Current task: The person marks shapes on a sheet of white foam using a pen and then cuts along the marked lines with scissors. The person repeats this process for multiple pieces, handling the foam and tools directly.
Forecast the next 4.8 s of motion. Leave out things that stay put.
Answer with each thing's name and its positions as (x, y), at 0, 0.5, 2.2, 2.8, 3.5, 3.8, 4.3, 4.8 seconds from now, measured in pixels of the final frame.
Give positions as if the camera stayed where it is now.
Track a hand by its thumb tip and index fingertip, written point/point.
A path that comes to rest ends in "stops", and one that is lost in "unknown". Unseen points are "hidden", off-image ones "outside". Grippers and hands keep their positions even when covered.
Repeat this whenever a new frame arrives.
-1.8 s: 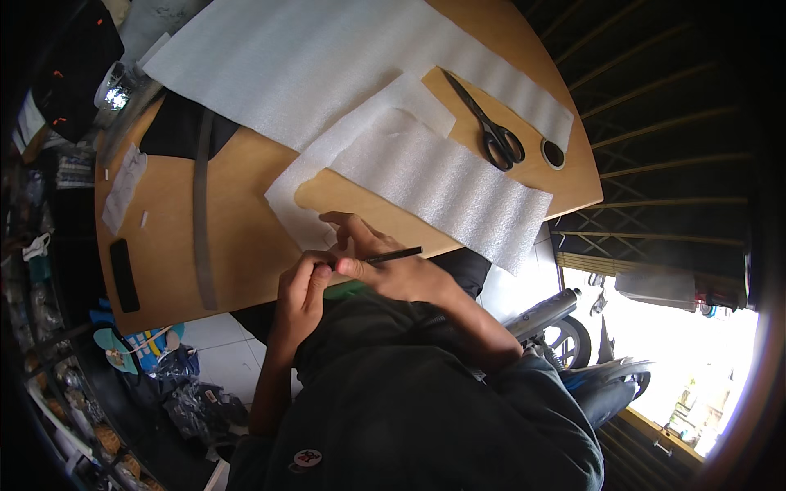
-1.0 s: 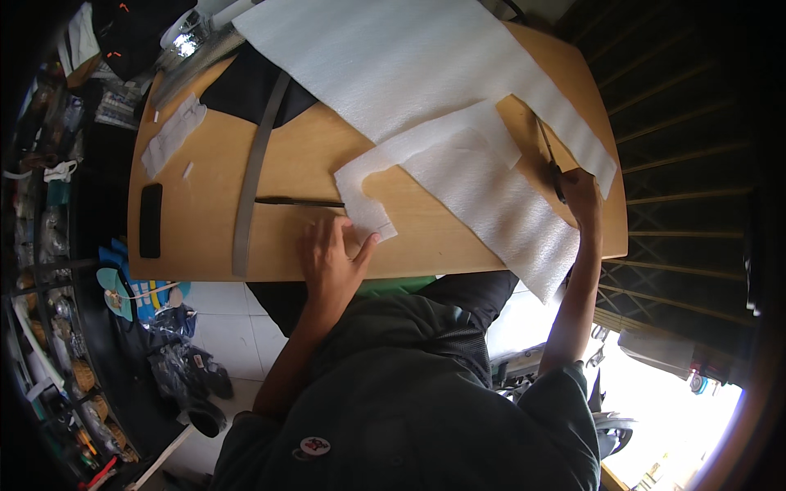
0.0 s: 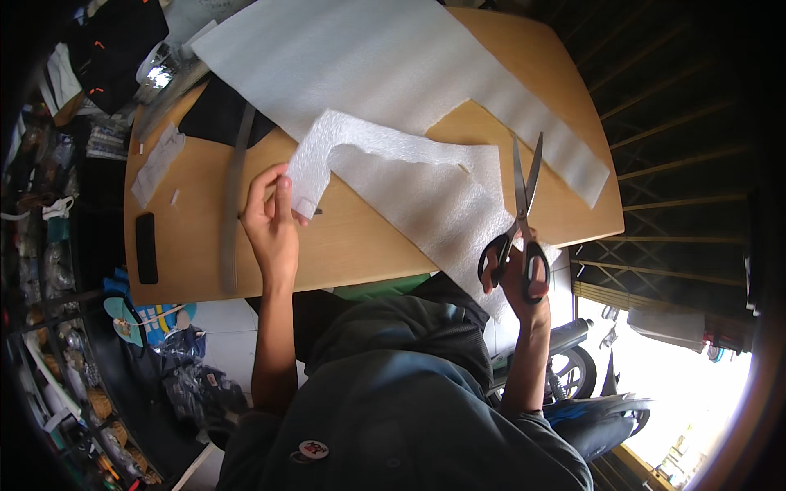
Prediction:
black-handled scissors: (521, 222) (422, 251) (412, 256) (409, 253) (408, 240) (411, 248) (414, 266) (426, 270)
U-shaped white foam offcut: (403, 145) (412, 9) (454, 167) (451, 173) (444, 167) (486, 219) (476, 234) (472, 224)
left hand: (287, 179)/(288, 169) (305, 36)/(300, 24) (394, 203)/(367, 152) (388, 202)/(376, 172) (396, 206)/(385, 188) (393, 214)/(391, 219) (371, 243)/(362, 238) (371, 237)/(358, 236)
right hand: (553, 294)/(512, 230) (435, 329)/(427, 245) (421, 355)/(426, 262) (411, 343)/(420, 258) (410, 324)/(426, 253) (426, 339)/(428, 257) (452, 346)/(435, 275) (460, 334)/(445, 274)

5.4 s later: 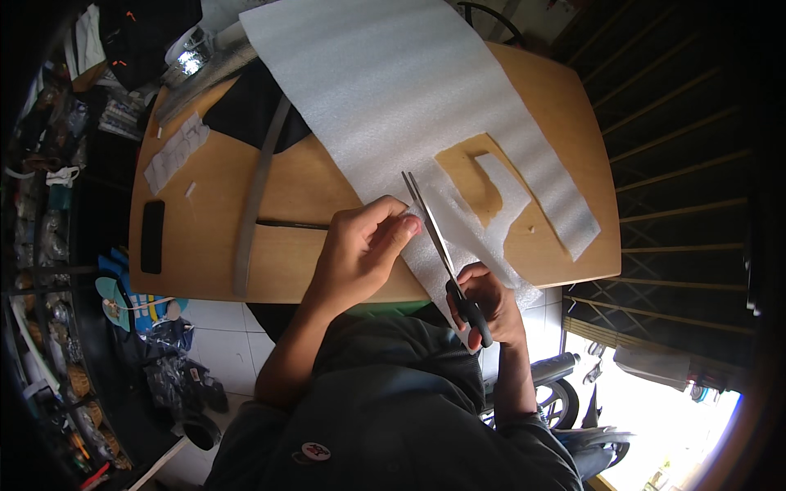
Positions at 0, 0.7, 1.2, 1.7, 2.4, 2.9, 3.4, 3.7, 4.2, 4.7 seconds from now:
black-handled scissors: (447, 265) (453, 264) (432, 274) (439, 292) (431, 286) (415, 302) (473, 300) (527, 304) (532, 251) (527, 226)
U-shaped white foam offcut: (494, 239) (493, 233) (471, 230) (456, 233) (448, 236) (459, 230) (442, 160) (433, 162) (438, 158) (406, 153)
small white foam square: (413, 216) (406, 221) (313, 227) (214, 202) (208, 201) stops
left hand: (414, 224)/(411, 232) (402, 223)/(397, 239) (306, 233)/(309, 227) (209, 204)/(209, 204) (213, 191)/(213, 183) (364, 227)/(358, 197) (328, 204)/(331, 189) (338, 239)/(367, 223) (374, 216)/(358, 183) (308, 190)/(311, 186)
right hand: (450, 331)/(452, 280) (456, 316)/(461, 277) (485, 334)/(429, 279) (473, 309)/(430, 286) (456, 306)/(427, 282) (414, 333)/(415, 301) (499, 364)/(479, 310) (565, 377)/(526, 303) (535, 284)/(548, 254) (545, 250)/(548, 226)

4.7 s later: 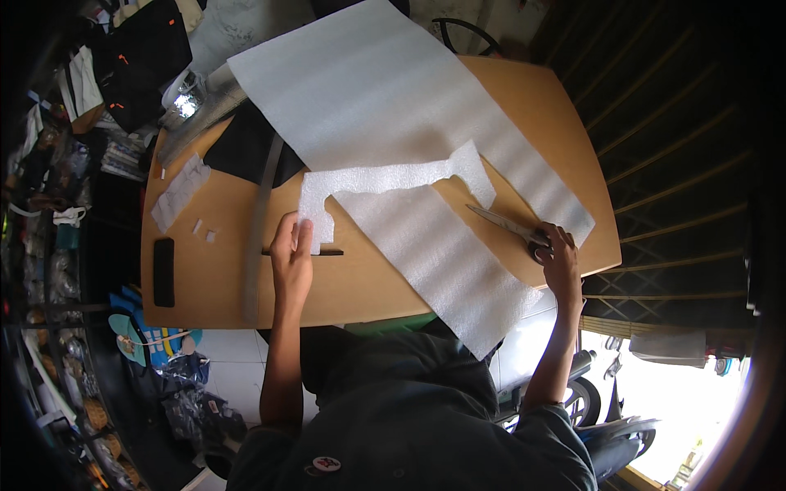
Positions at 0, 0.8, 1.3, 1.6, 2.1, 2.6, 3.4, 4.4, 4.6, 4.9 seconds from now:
black pen: (319, 252) (319, 252) (319, 252) (319, 252) (319, 252) (319, 252) (319, 252) (305, 251) (282, 238) (225, 277)
black-handled scissors: (522, 231) (518, 229) (518, 229) (518, 229) (518, 229) (518, 229) (518, 229) (520, 222) (519, 214) (375, 215)
U-shaped white foam offcut: (393, 177) (348, 179) (335, 136) (362, 186) (386, 198) (281, 181) (304, 92) (249, 94) stops
left hand: (307, 220)/(310, 217) (270, 231)/(278, 226) (309, 229)/(307, 223) (294, 254)/(295, 246) (325, 256)/(318, 244) (222, 267)/(222, 260) (255, 189)/(251, 176) (301, 257)/(296, 252) (292, 246)/(287, 241) (264, 260)/(262, 258)
right hand: (542, 251)/(541, 228) (436, 175)/(444, 157) (396, 209)/(396, 197) (456, 193)/(461, 186) (510, 225)/(516, 211) (442, 275)/(449, 244) (427, 288)/(428, 262) (529, 230)/(537, 215) (522, 224)/(529, 208) (390, 225)/(392, 198)

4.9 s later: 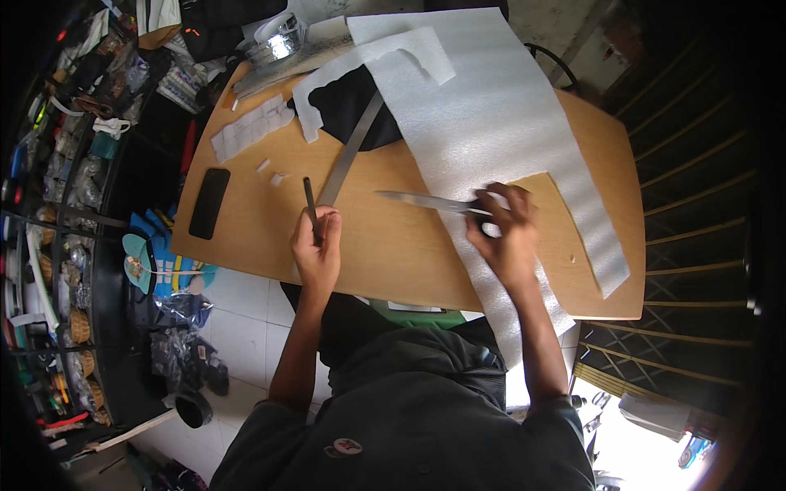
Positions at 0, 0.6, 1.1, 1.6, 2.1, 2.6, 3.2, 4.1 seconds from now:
black pen: (313, 216) (306, 207) (303, 203) (303, 191) (353, 220) (455, 258) (431, 160) hidden
black-handled scissors: (461, 206) (324, 198) (318, 189) stops
large white foam sheet: (476, 129) (476, 129) (482, 127) (521, 137) (606, 179) (595, 227) (594, 226) (584, 181)
left hand: (336, 216)/(333, 214) (307, 215)/(300, 204) (303, 212)/(295, 209) (304, 203)/(297, 198) (353, 207)/(351, 211) (431, 259)/(433, 249) (432, 171)/(411, 161) (443, 220)/(445, 211)
right hand: (470, 220)/(480, 195) (331, 215)/(331, 191) (542, 156)/(559, 142) (617, 208)/(613, 204) (605, 284)/(608, 275) (497, 315)/(493, 340) (540, 255)/(556, 238) (489, 236)/(495, 211)

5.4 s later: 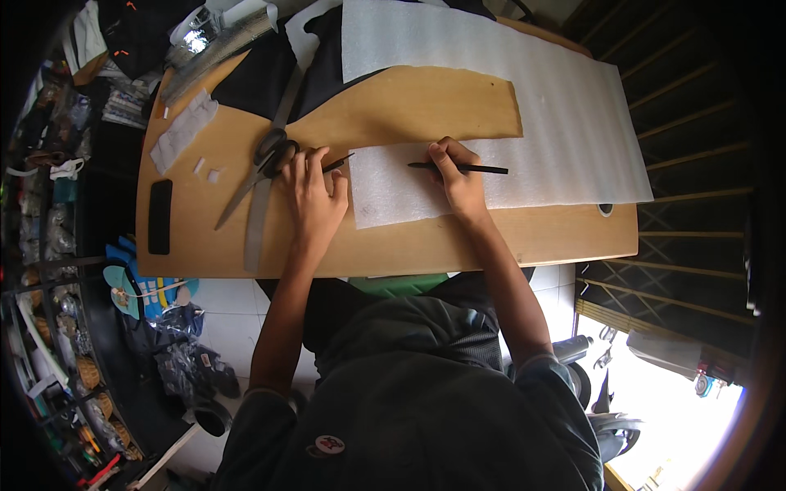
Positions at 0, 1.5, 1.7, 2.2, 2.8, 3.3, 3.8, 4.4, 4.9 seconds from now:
black pen: (458, 167) (453, 170) (448, 169) (449, 169) (446, 167) (450, 173) (449, 172) (445, 176) (462, 170)
black pen cap: (335, 163) (311, 165) stops

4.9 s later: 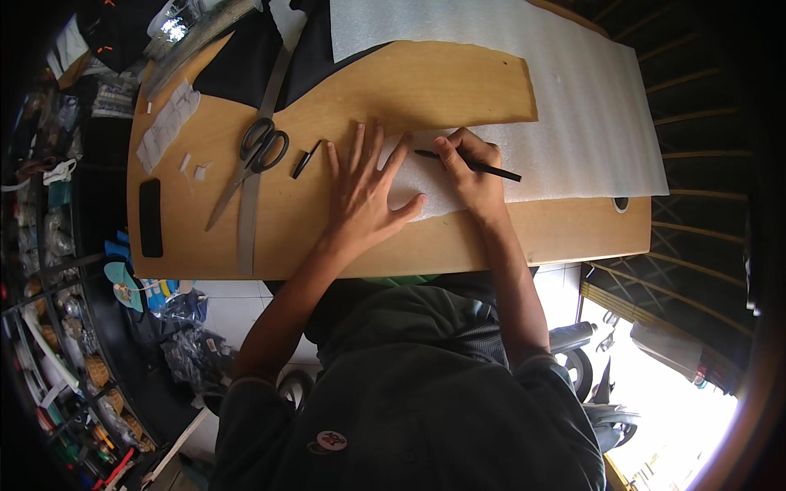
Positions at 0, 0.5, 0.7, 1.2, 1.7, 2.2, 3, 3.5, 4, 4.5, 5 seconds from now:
right hand: (434, 140)/(440, 154) (434, 142)/(442, 160) (431, 140)/(438, 158) (437, 142)/(444, 164) (442, 141)/(449, 167) (434, 143)/(445, 163) (438, 147)/(446, 158) (436, 135)/(444, 159) (432, 138)/(442, 156) (439, 142)/(447, 160) (434, 139)/(441, 153)

